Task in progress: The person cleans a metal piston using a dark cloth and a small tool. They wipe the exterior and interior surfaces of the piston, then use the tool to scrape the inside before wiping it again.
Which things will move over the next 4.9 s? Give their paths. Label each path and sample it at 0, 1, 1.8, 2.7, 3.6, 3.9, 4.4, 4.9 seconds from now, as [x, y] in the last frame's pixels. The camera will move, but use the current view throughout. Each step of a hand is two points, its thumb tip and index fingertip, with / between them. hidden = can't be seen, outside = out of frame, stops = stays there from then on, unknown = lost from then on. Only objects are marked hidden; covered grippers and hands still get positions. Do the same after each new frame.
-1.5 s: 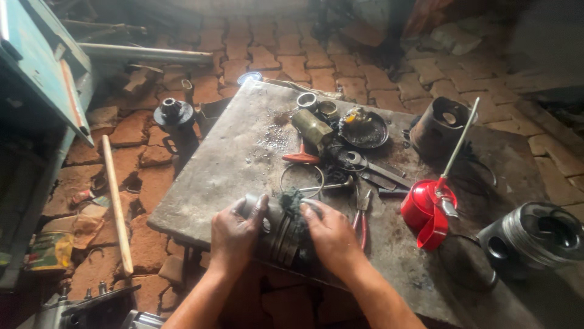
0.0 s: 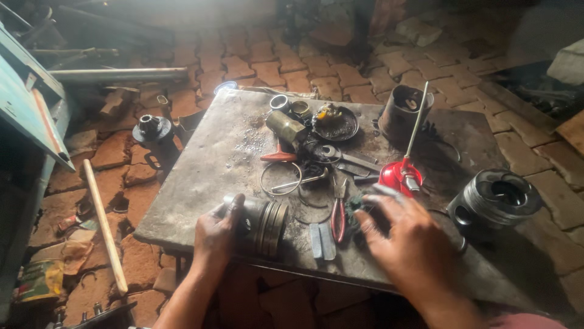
metal piston with recessed crown: [255, 227] [265, 225] [239, 221] [231, 221] [231, 221] [231, 221] [239, 231] [263, 266]
left hand: [239, 199]/[247, 218] [229, 204]/[238, 232] [211, 216]/[205, 204] [186, 181]/[176, 173] [240, 213]/[205, 168] [250, 253]/[206, 172] [261, 261]/[207, 190] [244, 233]/[201, 176]
right hand: [359, 218]/[372, 200] [255, 257]/[281, 201] [242, 256]/[246, 204] [323, 261]/[373, 219] outside/[316, 291] [328, 293]/[320, 242] [326, 288]/[324, 252] [316, 296]/[311, 254]

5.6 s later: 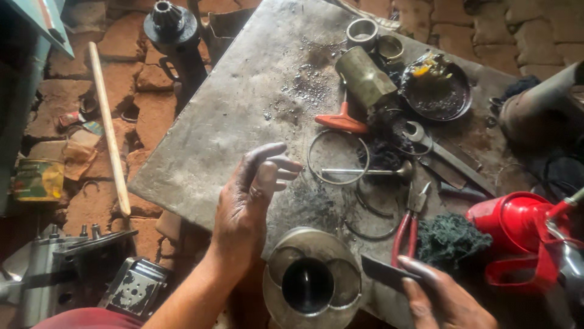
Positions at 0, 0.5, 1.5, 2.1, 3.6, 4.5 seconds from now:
metal piston with recessed crown: [311, 279] [311, 279] [311, 279] [311, 279] [311, 272] [316, 268]
small flat gray scraper: [389, 275] [399, 303] [405, 289] hidden [349, 290] [351, 278]
left hand: [269, 169]/[283, 146] [277, 154]/[289, 141] [235, 284]/[267, 223] [233, 284]/[256, 226] outside/[271, 223] outside/[271, 218]
right hand: [407, 280]/[406, 259] [412, 300]/[413, 284] [397, 320]/[387, 307] [392, 307]/[373, 279] [367, 306]/[337, 282] [365, 298]/[347, 268]

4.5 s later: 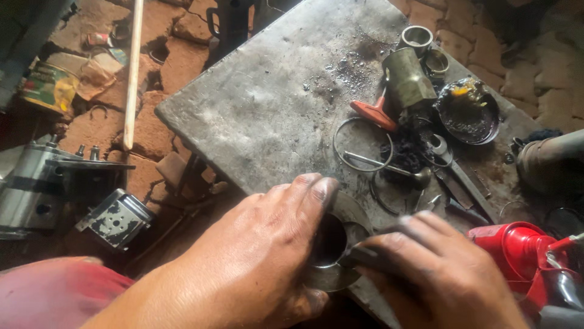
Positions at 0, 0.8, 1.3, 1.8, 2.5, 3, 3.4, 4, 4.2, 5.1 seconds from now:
metal piston with recessed crown: [336, 242] [336, 241] [338, 238] [338, 238] [337, 237] [336, 238] [327, 233] [318, 220] [321, 213] [318, 226]
small flat gray scraper: [367, 259] [373, 266] [375, 259] [379, 256] [383, 245] [382, 224] [375, 257] [370, 263] [373, 252] [357, 256]
left hand: [313, 295]/[319, 180] [323, 290]/[318, 178] [327, 299]/[318, 174] [328, 299]/[319, 173] [329, 300]/[320, 175] [326, 300]/[321, 173] [317, 296]/[313, 172] [318, 301]/[326, 173] [314, 293]/[315, 176] [307, 308]/[322, 181]
right hand: [377, 278]/[370, 247] [386, 285]/[370, 245] [367, 281]/[362, 247] [368, 278]/[372, 252] [365, 271]/[367, 247] [370, 252]/[371, 237] [369, 275]/[366, 249] [359, 272]/[346, 261] [357, 265]/[350, 253] [352, 279]/[347, 256]

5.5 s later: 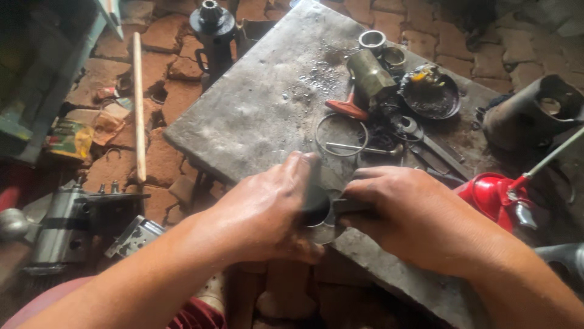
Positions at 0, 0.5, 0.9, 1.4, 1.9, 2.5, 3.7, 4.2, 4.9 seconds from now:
small flat gray scraper: [352, 207] [347, 210] [358, 191] [345, 206] [341, 202] [343, 203] [349, 197] [359, 185] [354, 192]
right hand: [348, 225]/[347, 213] [346, 226]/[343, 216] [351, 210]/[346, 198] [345, 221]/[331, 212] [335, 226]/[337, 206] [340, 224]/[341, 207] [338, 216]/[339, 202] [347, 206]/[350, 197] [338, 213]/[338, 204]

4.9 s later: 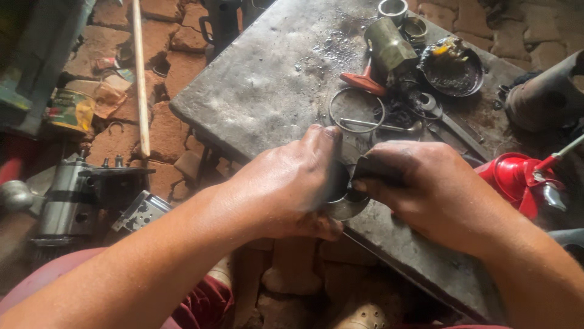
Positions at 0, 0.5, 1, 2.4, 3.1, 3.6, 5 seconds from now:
small flat gray scraper: [376, 170] [380, 171] [381, 175] [380, 186] [377, 189] [371, 185] [378, 183]
left hand: [331, 235]/[327, 140] [336, 236]/[331, 141] [335, 235]/[332, 133] [331, 235]/[328, 133] [334, 234]/[333, 130] [331, 234]/[326, 135] [332, 241]/[330, 140]
right hand: [359, 192]/[357, 182] [364, 190]/[367, 183] [374, 192]/[369, 175] [386, 199]/[374, 181] [377, 206]/[364, 191] [384, 205]/[371, 188] [367, 198]/[362, 188]

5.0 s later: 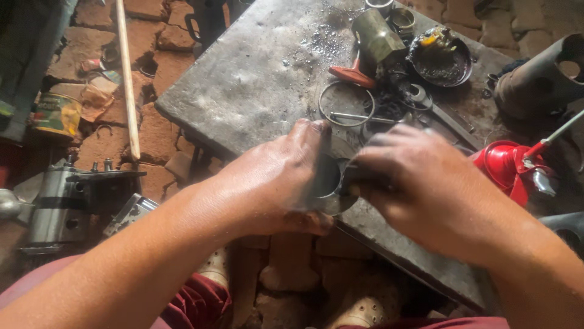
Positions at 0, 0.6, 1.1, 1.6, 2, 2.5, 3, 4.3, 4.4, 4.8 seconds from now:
small flat gray scraper: [366, 175] [363, 175] [375, 156] [370, 165] [380, 157] [370, 159] [361, 180] [391, 166] [393, 165] [389, 161]
left hand: [324, 235]/[317, 134] [319, 230]/[326, 149] [326, 231]/[321, 140] [319, 228]/[325, 151] [315, 230]/[323, 137] [318, 233]/[326, 133] [320, 222]/[315, 139] [318, 219]/[317, 124] stops
right hand: [355, 190]/[350, 181] [348, 193]/[350, 181] [358, 173]/[359, 161] [354, 178]/[358, 173] [362, 177]/[362, 167] [353, 176]/[347, 163] [356, 194]/[348, 182] [378, 180]/[379, 162] [378, 180]/[379, 161] [375, 178]/[375, 165]

